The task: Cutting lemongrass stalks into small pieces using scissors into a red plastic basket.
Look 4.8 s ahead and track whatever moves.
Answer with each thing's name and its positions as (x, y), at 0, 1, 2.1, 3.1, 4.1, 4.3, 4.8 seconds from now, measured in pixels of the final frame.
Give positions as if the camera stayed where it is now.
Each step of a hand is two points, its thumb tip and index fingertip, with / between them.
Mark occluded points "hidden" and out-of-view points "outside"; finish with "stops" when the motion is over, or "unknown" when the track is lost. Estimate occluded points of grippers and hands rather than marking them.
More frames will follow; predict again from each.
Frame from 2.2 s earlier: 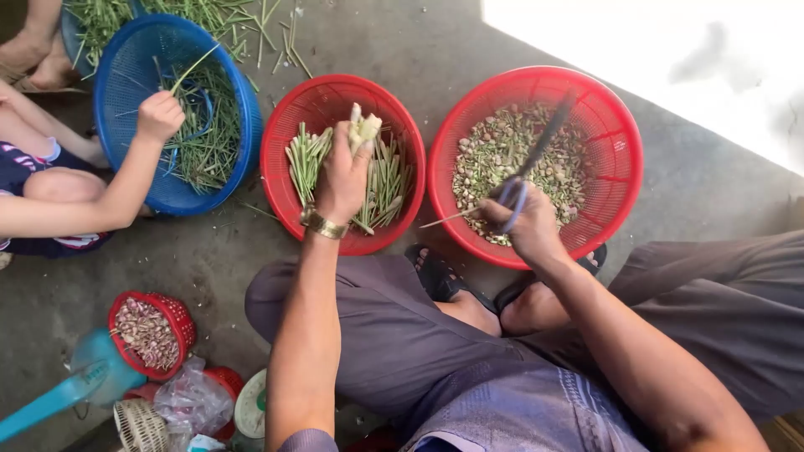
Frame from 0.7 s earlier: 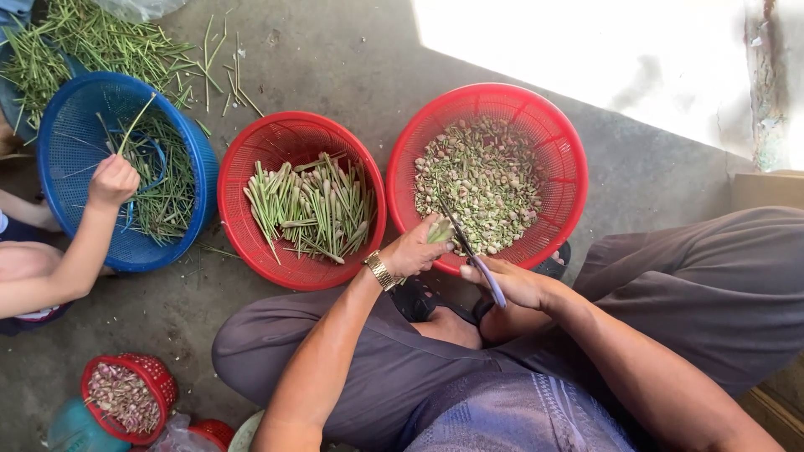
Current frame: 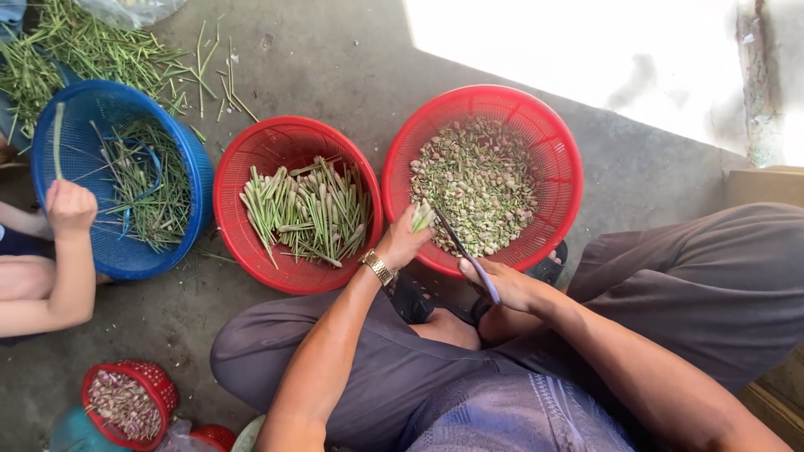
purple-handled scissors: (467, 255) (471, 246) (471, 259) (471, 236) (467, 264) stops
bunch of lemongrass stalks: (418, 221) (450, 251) (436, 232) (403, 203) (432, 228) (449, 243) (438, 240)
left hand: (435, 233)/(424, 214) (452, 262)/(455, 249) (440, 244)/(440, 235) (424, 221)/(416, 220) (445, 250)/(437, 244) (458, 264)/(450, 257) (448, 260)/(442, 253)
right hand: (459, 267)/(469, 287) (464, 271)/(479, 272) (455, 275)/(480, 290) (513, 225)/(456, 266) (467, 287)/(485, 296) (449, 281)/(472, 292) (468, 282)/(487, 290)

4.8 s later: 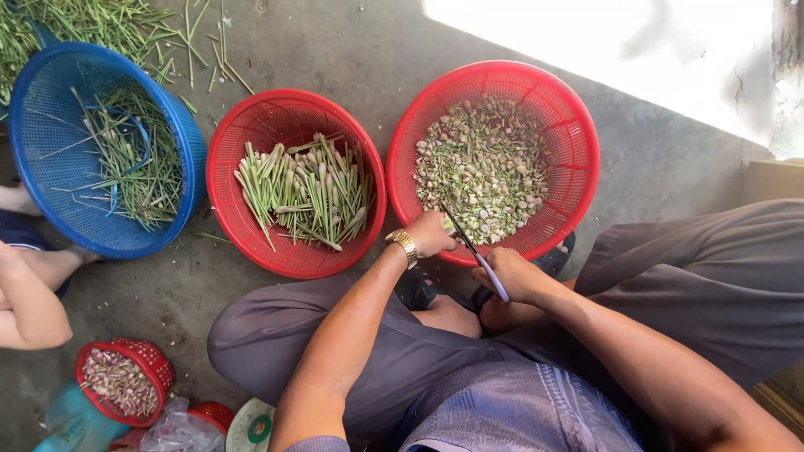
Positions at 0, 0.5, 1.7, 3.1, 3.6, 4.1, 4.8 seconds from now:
purple-handled scissors: (476, 254) (489, 213) (481, 241) (481, 238) (479, 246) (477, 240) (492, 208)
bunch of lemongrass stalks: (445, 226) (473, 242) (443, 213) (452, 214) (445, 214) (445, 200) (456, 221)
left hand: (455, 248)/(448, 240) (484, 278)/(481, 208) (450, 207)/(454, 216) (456, 210)/(458, 222) (449, 214)/(445, 230) (443, 198)/(448, 215) (458, 211)/(469, 198)
right hand: (475, 271)/(494, 280) (464, 244)/(474, 237) (461, 257)/(483, 260) (465, 245)/(480, 259) (470, 264)/(488, 277) (460, 246)/(473, 256) (473, 240)/(483, 245)

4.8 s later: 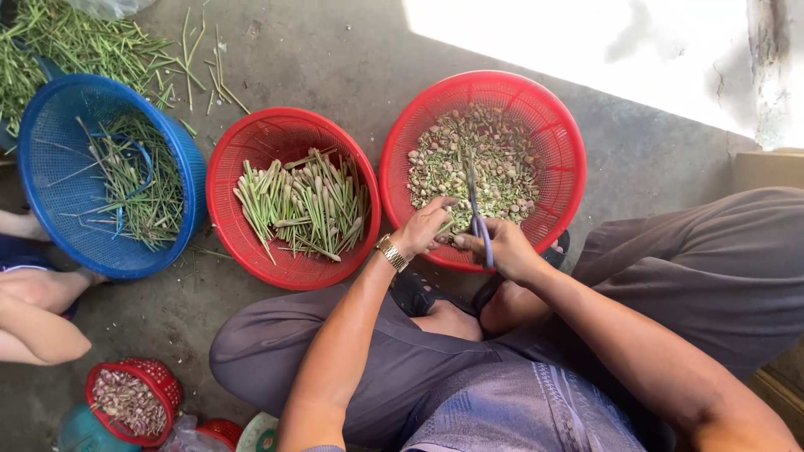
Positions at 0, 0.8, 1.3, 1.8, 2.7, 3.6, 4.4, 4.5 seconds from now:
purple-handled scissors: (476, 211) (472, 204) (463, 241) (460, 244) (465, 228) (474, 204) (458, 240) (458, 240)
bunch of lemongrass stalks: (443, 226) (427, 190) (438, 210) (426, 206) (438, 212) (431, 193) (428, 210) (425, 204)
left hand: (444, 216)/(455, 203) (427, 196)/(434, 196) (438, 214)/(440, 223) (427, 216)/(427, 228) (437, 217)/(436, 225) (426, 196)/(426, 192) (425, 212)/(430, 205) (421, 206)/(424, 199)
right hand: (459, 243)/(469, 248) (464, 207)/(465, 242) (445, 251)/(468, 263) (449, 260)/(472, 275) (449, 249)/(458, 261) (461, 215)/(463, 228) (456, 264)/(472, 282) (457, 263)/(471, 281)

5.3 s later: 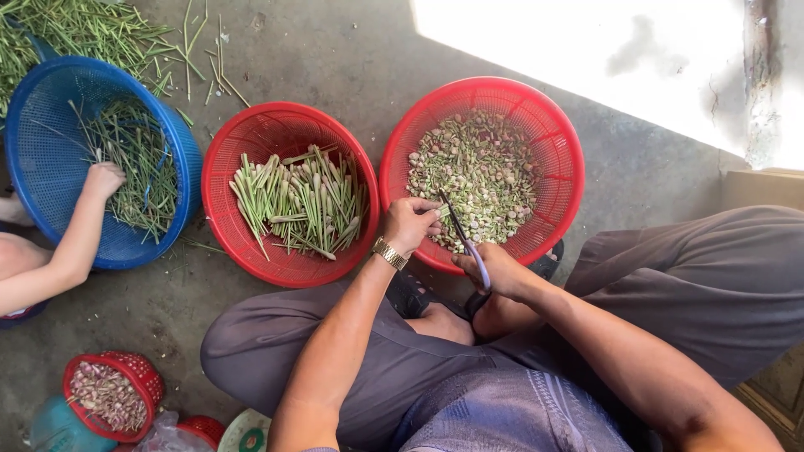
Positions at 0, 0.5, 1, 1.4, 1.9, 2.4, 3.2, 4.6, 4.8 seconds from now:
left hand: (435, 214)/(438, 208) (445, 211)/(444, 204) (432, 201)/(431, 195) (443, 213)/(443, 205) (430, 203)/(429, 198) (444, 213)/(442, 205) (442, 212)/(441, 202) (436, 207)/(433, 203) (448, 228)/(442, 226)
right hand: (458, 261)/(474, 285) (455, 240)/(463, 269) (460, 241)/(468, 271) (454, 250)/(467, 274) (453, 247)/(458, 269) (451, 250)/(463, 271) (452, 246)/(467, 271) (451, 253)/(467, 273) (457, 252)/(475, 274)

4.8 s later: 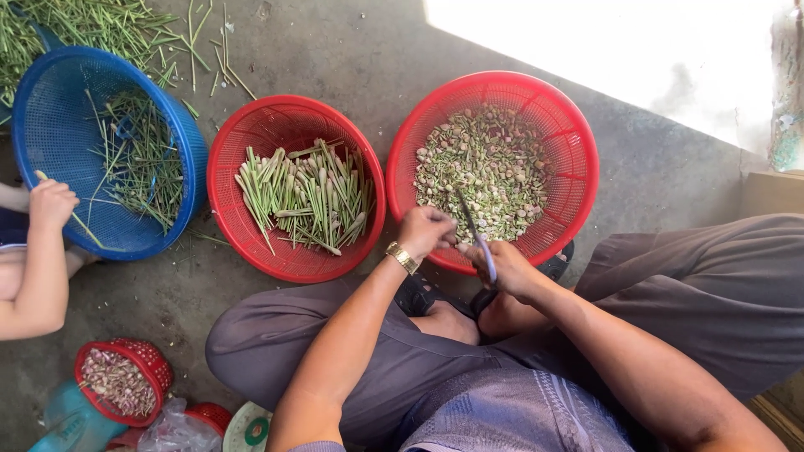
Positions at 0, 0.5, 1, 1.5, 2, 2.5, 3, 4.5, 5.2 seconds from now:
purple-handled scissors: (476, 235) (491, 213) (492, 210) (490, 213) (484, 226) (487, 215) (475, 220) (474, 237) (478, 240)
bunch of lemongrass stalks: hidden hidden hidden hidden hidden hidden (307, 222) (408, 224) (422, 226)
left hand: (454, 222)/(448, 221) (429, 168)/(432, 172) (444, 173)/(444, 172) (444, 170)/(448, 168) (452, 188)/(452, 171) (305, 202)/(303, 207) (318, 199)/(316, 199) (433, 202)/(439, 196) (441, 199)/(450, 196)
right hand: (462, 248)/(480, 270) (473, 230)/(487, 251) (476, 228)/(491, 250) (474, 227)/(488, 253) (470, 240)/(488, 262) (471, 227)/(483, 249) (459, 237)/(477, 259) (472, 253)/(477, 257) (473, 243)/(482, 262)

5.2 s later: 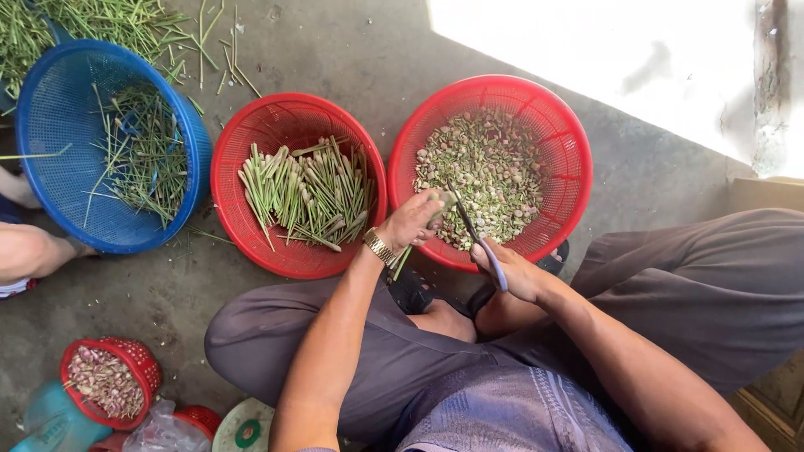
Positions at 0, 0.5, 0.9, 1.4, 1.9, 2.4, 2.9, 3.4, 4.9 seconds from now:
purple-handled scissors: (477, 240) (478, 238) (476, 242) (474, 237) (473, 253) (482, 217) (497, 211) (487, 221) (469, 239)
bunch of lemongrass stalks: (421, 226) (424, 227) (441, 225) (420, 221) (430, 236) (437, 247) (467, 245) (435, 194) (428, 200)
left hand: (441, 199)/(449, 197) (445, 199)/(442, 206) (454, 236)/(451, 222) (442, 218)/(438, 210) (459, 244)/(453, 221) (458, 260)/(463, 207) (477, 271)/(481, 223) (440, 193)/(443, 195) (431, 190)/(435, 189)
right hand: (472, 243)/(480, 262) (470, 246)/(479, 272) (465, 267)/(481, 275) (467, 250)/(478, 271) (466, 277)/(484, 286) (463, 245)/(464, 232) (469, 240)/(478, 233) (484, 216)/(479, 249) (465, 244)/(476, 265)

